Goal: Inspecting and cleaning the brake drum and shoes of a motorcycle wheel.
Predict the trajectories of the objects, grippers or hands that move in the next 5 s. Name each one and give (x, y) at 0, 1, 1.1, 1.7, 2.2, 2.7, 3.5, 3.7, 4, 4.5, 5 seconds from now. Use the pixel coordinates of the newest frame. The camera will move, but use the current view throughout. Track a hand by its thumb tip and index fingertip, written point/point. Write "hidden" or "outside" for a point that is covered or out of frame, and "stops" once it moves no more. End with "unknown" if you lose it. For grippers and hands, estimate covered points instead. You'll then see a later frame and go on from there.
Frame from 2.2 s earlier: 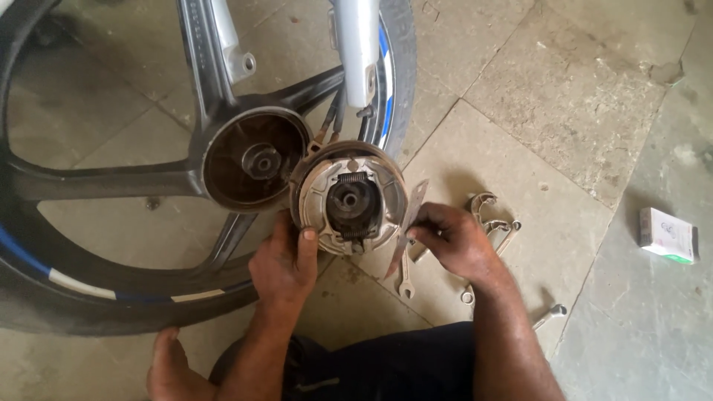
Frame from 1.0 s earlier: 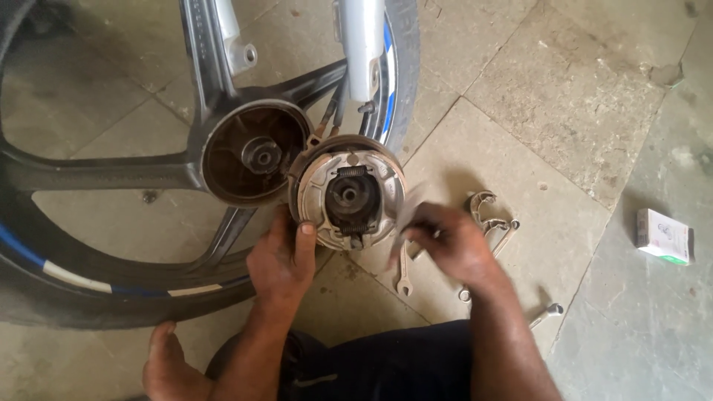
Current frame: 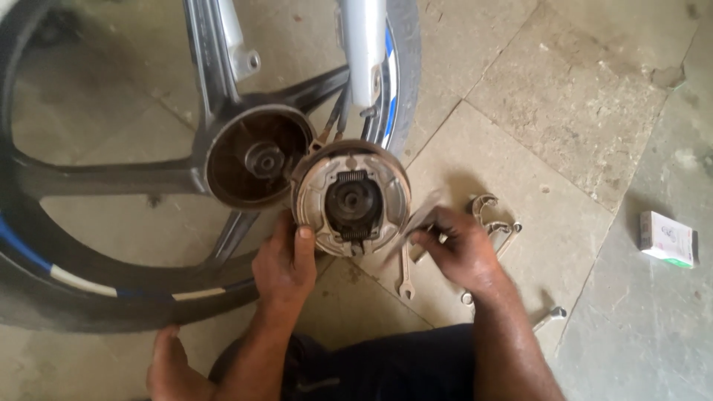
wide hacksaw blade with red end: (409, 232) (404, 232) (418, 225) (414, 220) (404, 238) (418, 209) (415, 225) (415, 216) (410, 230) (420, 203) (416, 186)
right hand: (410, 237)/(412, 231) (415, 231)/(415, 231) (417, 228)/(418, 230) (417, 226)/(416, 225) (410, 228)/(408, 223) (416, 214)/(412, 209) (418, 218)/(416, 218) (415, 222)/(413, 222) (417, 223)/(413, 220) (417, 201)/(413, 196) (420, 190)/(415, 181)

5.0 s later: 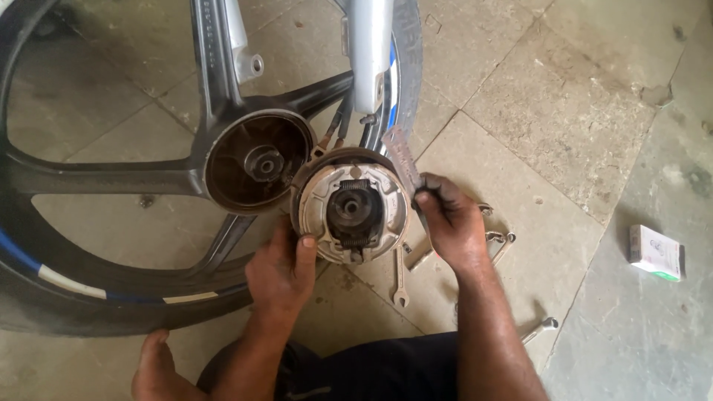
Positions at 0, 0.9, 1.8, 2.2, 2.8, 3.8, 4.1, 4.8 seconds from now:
wide hacksaw blade with red end: (417, 194) (415, 185) (446, 240) (420, 262) (408, 255) (410, 257) (445, 264) (458, 267)
left hand: (312, 235)/(298, 218) (316, 236)/(301, 220) (320, 237)/(296, 221) stops
right hand: (421, 198)/(416, 188) (417, 185)/(413, 175) (448, 207)/(440, 200) (415, 209)/(415, 179) (408, 196)/(408, 169) (406, 201)/(400, 176) (426, 208)/(418, 186) (431, 215)/(416, 192)

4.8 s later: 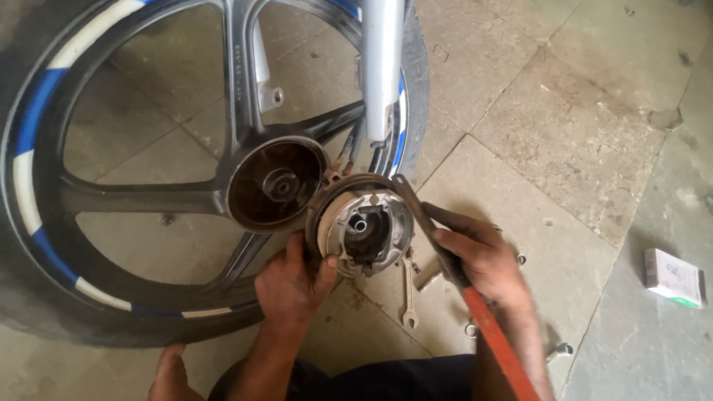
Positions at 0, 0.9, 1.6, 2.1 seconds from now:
wide hacksaw blade with red end: (463, 285) (444, 284) (446, 286) (424, 283)
right hand: (436, 234)/(422, 212) (426, 231)/(419, 208) (426, 232)/(421, 206) (417, 226)/(416, 204)

